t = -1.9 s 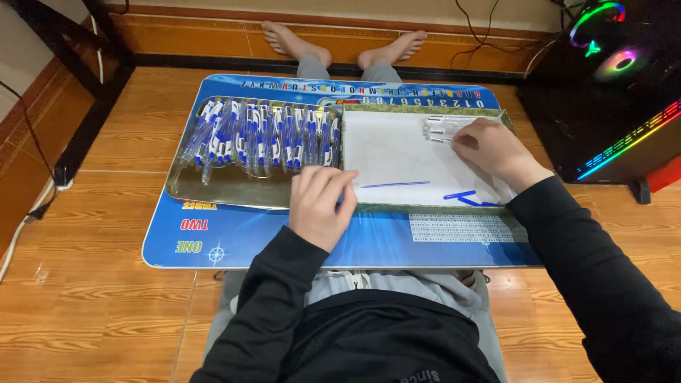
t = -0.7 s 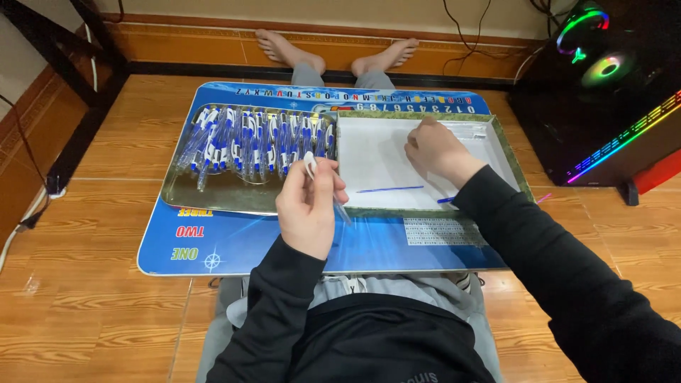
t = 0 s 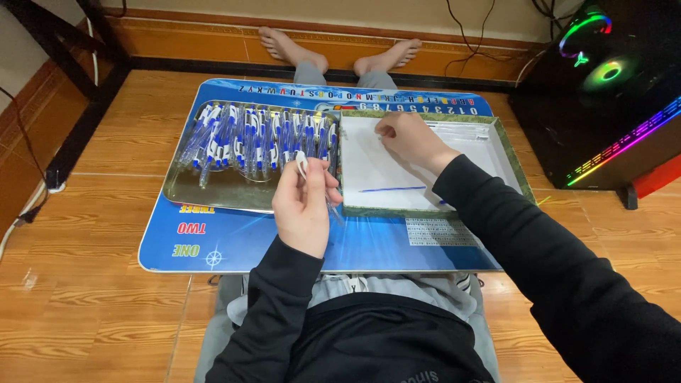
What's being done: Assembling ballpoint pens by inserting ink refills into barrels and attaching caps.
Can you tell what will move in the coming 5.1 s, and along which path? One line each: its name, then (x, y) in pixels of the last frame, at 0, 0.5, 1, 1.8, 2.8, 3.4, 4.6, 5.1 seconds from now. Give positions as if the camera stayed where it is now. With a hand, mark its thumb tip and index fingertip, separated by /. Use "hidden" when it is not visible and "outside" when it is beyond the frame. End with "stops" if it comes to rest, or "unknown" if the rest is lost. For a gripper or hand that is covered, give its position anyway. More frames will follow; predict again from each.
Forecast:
clear pen barrel with white clip: (317, 186) (336, 185) (350, 178) (357, 174) (354, 168) (350, 164) (344, 154) (336, 150)
thin blue ink refill: hidden hidden hidden hidden (417, 154) (418, 150) (383, 127) hidden
left hand: (314, 163)/(329, 168) (351, 174)/(350, 170) (375, 168)/(380, 162) (382, 163)/(388, 162) (378, 163)/(375, 164) (376, 155)/(375, 156) (371, 142)/(372, 139) (365, 139)/(365, 133)
right hand: (384, 139)/(377, 129) (392, 155)/(385, 150) (401, 147)/(393, 145) (409, 167)/(398, 163) (460, 152)/(456, 149) (471, 148)/(472, 147) outside unknown

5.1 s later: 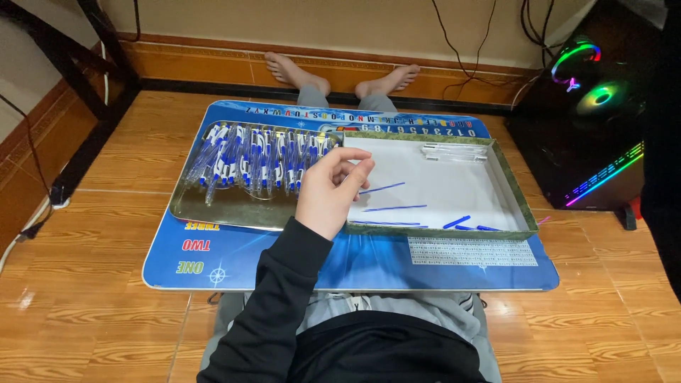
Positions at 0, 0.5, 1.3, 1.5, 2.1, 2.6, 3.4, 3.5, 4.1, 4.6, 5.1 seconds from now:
clear pen barrel with white clip: (342, 174) (348, 176) (352, 177) (355, 179) (356, 181) (371, 193) (377, 204) (377, 206) (380, 207) (378, 200) (326, 168)
blue pen cap: (490, 229) (490, 229) (490, 229) (490, 229) (489, 227) (445, 173) (426, 179) (425, 180) (421, 184) hidden hidden
left hand: (370, 164)/(370, 158) (367, 169)/(365, 154) (367, 174)/(367, 162) (369, 176)/(369, 164) (372, 181)/(373, 167) (390, 192)/(394, 178) (402, 195)/(404, 185) (402, 195)/(404, 185) (402, 198)/(404, 190) (394, 193)/(395, 187) (335, 164)/(334, 155)

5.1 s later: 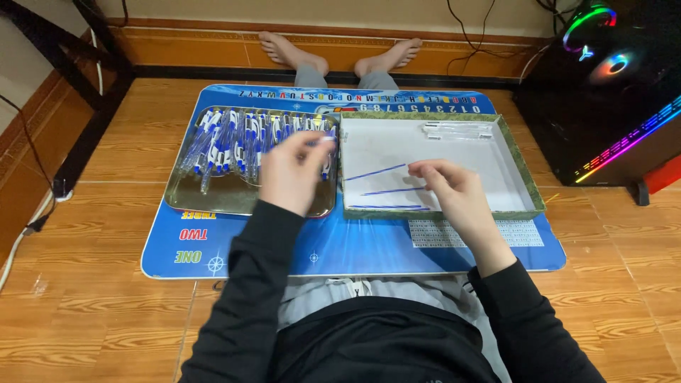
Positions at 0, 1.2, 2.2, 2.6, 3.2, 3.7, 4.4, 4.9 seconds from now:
clear pen barrel with white clip: (313, 148) (322, 135) stops
clear pen barrel with white clip: hidden (452, 134) (399, 140) (315, 132) (312, 135) (317, 141) (347, 150) (345, 156)
left hand: (326, 144)/(325, 134) (317, 164)/(318, 161) (338, 162)/(345, 154) (318, 156)/(329, 140) (316, 156)/(330, 146) (321, 159)/(327, 133) (343, 163)/(352, 133) (343, 171)/(352, 142)
right hand: (424, 164)/(409, 164) (447, 150)/(446, 141) (398, 152)/(401, 144) (355, 122)/(351, 127) (342, 147)/(340, 134) (341, 153)/(341, 144) (370, 119)/(370, 109) (373, 143)/(375, 133)

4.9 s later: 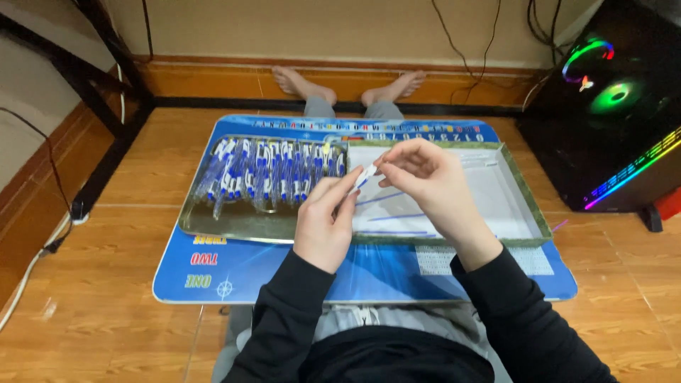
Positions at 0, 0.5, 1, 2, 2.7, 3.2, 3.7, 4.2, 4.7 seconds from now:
clear pen barrel with white clip: (356, 186) (362, 185) (351, 192) (356, 210) (368, 227) (353, 216) (357, 216) (356, 224) (361, 220)
thin blue ink refill: (392, 232) (392, 232) (385, 232) (390, 195) (406, 215) hidden hidden hidden hidden
blue pen cap: hidden hidden hidden hidden hidden hidden (499, 212) (409, 201) (400, 198)
left hand: (354, 201)/(363, 173) (360, 195)/(369, 167) (354, 199)/(359, 172) (374, 203)/(379, 189) (391, 223)/(387, 206) (374, 214)/(368, 207) (377, 214)/(374, 205) (384, 210)/(389, 206) (387, 212)/(388, 205)
right hand: (383, 174)/(385, 165) (386, 173)/(386, 165) (388, 236)/(387, 229) (414, 193)/(402, 193) (426, 184)/(393, 193) (498, 235)/(497, 224) (492, 215)/(493, 213) (413, 199)/(409, 180) (405, 198)/(412, 189)

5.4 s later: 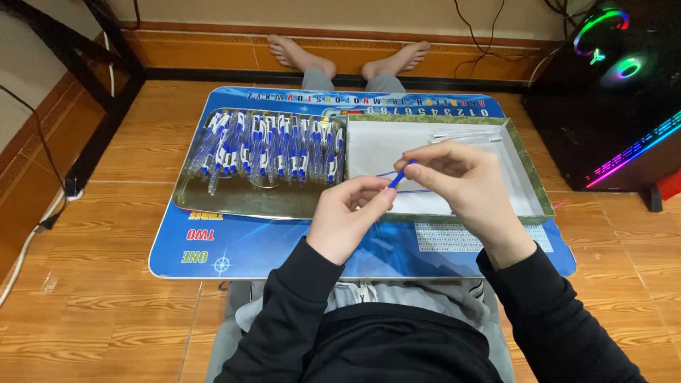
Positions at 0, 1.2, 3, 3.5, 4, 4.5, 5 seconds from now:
clear pen barrel with white clip: (372, 198) (360, 163) hidden hidden hidden hidden hidden
clear pen barrel with white clip: hidden hidden (465, 140) (465, 140) (465, 140) (465, 140) (448, 155)
left hand: (393, 192)/(393, 182) (367, 160)/(372, 143) (422, 214)/(449, 204) (346, 146)/(354, 141) (347, 151)/(357, 148) (347, 156)/(356, 153) (346, 156)/(357, 153)
right hand: (404, 171)/(407, 154) (423, 170)/(412, 168) unknown

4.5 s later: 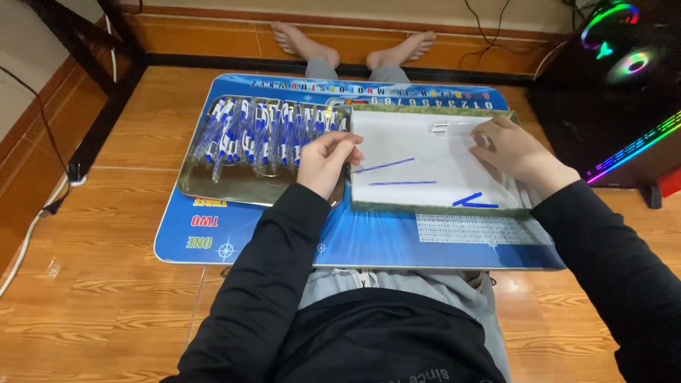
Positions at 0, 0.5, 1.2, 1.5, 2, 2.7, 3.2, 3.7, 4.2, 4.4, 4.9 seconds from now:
clear pen barrel with white clip: (466, 132) (454, 143) (334, 120) (340, 138) (347, 92) (347, 103) (349, 112) stops
thin blue ink refill: (403, 183) (403, 183) (403, 183) (403, 183) (403, 183) (403, 183) (403, 183) (393, 172) (399, 160) (395, 191) (404, 169)
thin blue ink refill: (384, 165) (384, 165) (384, 165) (384, 165) (384, 165) (384, 165) (384, 165) (389, 171) (397, 157) (394, 189) (401, 167)
left hand: (351, 143)/(361, 140) (351, 143)/(361, 140) (325, 122)/(327, 115) (316, 103)/(329, 101) (364, 89)/(368, 69) (369, 96)/(370, 89) (369, 106)/(368, 102) (372, 110)/(369, 107) (371, 111)/(370, 108) (372, 111)/(370, 108) (376, 112)/(379, 106)
right hand: (475, 149)/(476, 134) (458, 149)/(459, 144) (370, 137)/(364, 118) (360, 138)/(358, 124) (363, 127)/(364, 121) (371, 85)/(370, 84) (394, 165)/(396, 140) (408, 177)/(414, 177) (412, 172)/(415, 170) (415, 183)/(417, 183) (420, 171)/(407, 170)

